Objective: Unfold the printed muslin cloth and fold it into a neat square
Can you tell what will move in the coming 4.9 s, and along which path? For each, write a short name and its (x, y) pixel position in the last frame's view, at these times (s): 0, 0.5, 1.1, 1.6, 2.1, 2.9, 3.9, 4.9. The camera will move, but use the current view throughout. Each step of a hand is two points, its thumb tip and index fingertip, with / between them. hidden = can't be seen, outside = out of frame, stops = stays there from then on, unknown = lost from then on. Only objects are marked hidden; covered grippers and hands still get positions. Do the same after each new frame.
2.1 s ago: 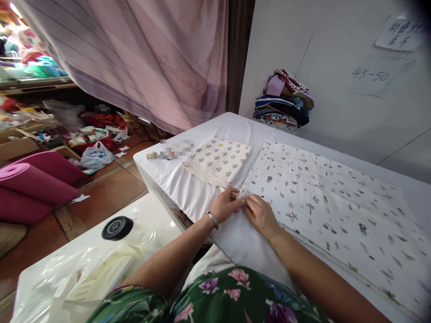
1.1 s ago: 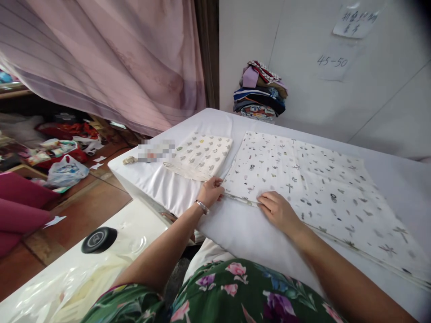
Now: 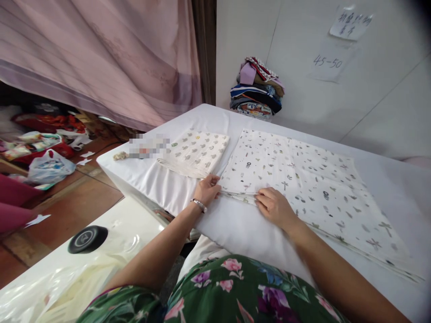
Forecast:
left hand: (220, 187)/(220, 180) (219, 187)/(220, 179) (219, 188)/(220, 180) (219, 188)/(220, 180) (218, 189)/(219, 181) (220, 188)/(225, 187) (253, 203)/(254, 199) (253, 202)/(252, 201)
right hand: (258, 201)/(256, 203) (259, 204)/(255, 208) (251, 203)/(249, 204) (244, 201)/(241, 205) (246, 199)/(239, 198) (271, 210)/(262, 208) (286, 209)/(279, 211) (282, 214)/(276, 211)

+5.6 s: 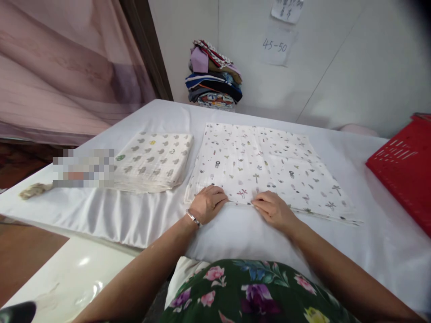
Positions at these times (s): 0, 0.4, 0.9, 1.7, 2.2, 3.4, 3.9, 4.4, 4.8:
white muslin cloth with small plant and animal print: (260, 167) (259, 164) (259, 165) (259, 162) (259, 161) (261, 162) (261, 162) (258, 159) (255, 158)
left hand: (225, 200)/(228, 201) (243, 207)/(248, 200) (245, 203)/(250, 201) (247, 201)/(250, 200) stops
right hand: (257, 206)/(250, 206) (261, 206)/(253, 202) (290, 207)/(282, 204) (288, 200)/(282, 198) (288, 205)/(280, 202) (292, 207)/(286, 204) (293, 204)/(287, 207) (290, 207)/(283, 204) (332, 207)/(323, 201)

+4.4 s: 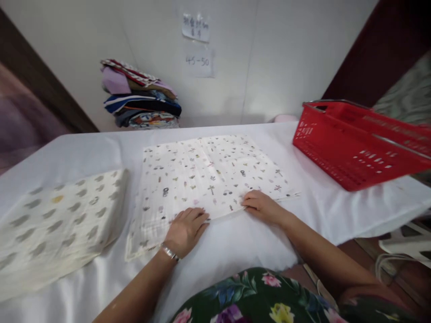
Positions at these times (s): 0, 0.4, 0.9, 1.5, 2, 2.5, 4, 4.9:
right hand: (247, 209)/(241, 208) (277, 194)/(269, 191) (278, 198)/(273, 196) (279, 197)/(273, 196) (277, 197)/(272, 197) (276, 198)/(277, 202) (306, 186)/(303, 188) (293, 189)/(298, 189)

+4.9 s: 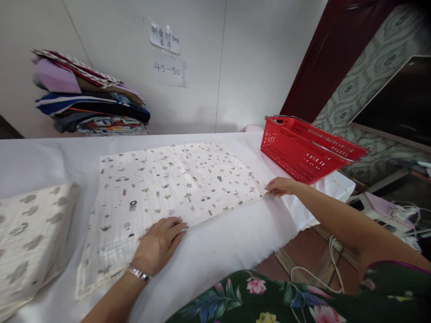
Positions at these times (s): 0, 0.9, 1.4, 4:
left hand: (183, 233)/(186, 226) (182, 234)/(186, 227) (182, 234)/(186, 226) (117, 237)/(106, 220)

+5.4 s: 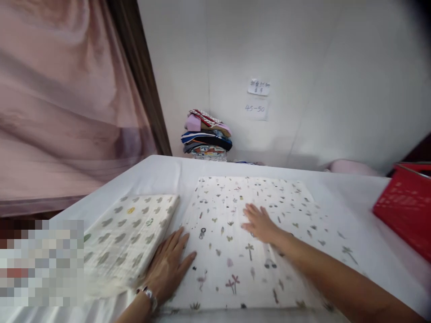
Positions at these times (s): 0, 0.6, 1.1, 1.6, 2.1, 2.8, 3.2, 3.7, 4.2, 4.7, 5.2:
white muslin cloth with small plant and animal print: (255, 224) (255, 224) (255, 224) (255, 224) (255, 224) (247, 237) (239, 235) (236, 233) stops
left hand: (191, 254)/(188, 235) (192, 253)/(192, 235) (192, 253)/(189, 235) (188, 251)/(182, 233) (182, 252)/(178, 239) (178, 261)/(174, 258) (176, 262)/(174, 263) (170, 265)/(172, 263) (171, 267)/(173, 260) stops
right hand: (245, 219)/(244, 206) (297, 254)/(298, 232) (318, 235)/(320, 223) unknown

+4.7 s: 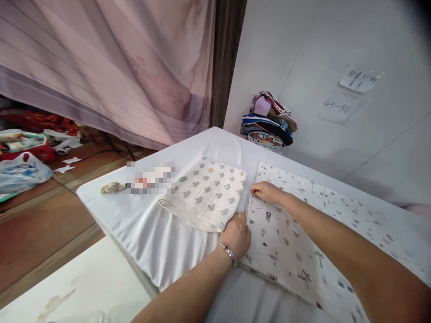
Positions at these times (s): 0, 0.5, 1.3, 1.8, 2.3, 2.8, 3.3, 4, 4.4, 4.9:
left hand: (244, 228)/(245, 225) (243, 229)/(245, 223) (244, 229)/(247, 222) (244, 230)/(247, 222) (248, 224)/(246, 223) (246, 226)/(244, 222) (243, 226)/(245, 223) (246, 226)/(241, 216) (245, 228)/(244, 229) (247, 229)/(245, 231)
right hand: (255, 195)/(252, 197) (256, 196)/(248, 195) (258, 192)/(254, 197) (256, 197)/(252, 199) (253, 198)/(252, 199) (254, 198)/(252, 198) (255, 196)/(253, 198) (257, 193)/(252, 197) (259, 194)/(254, 198) (262, 177)/(255, 177)

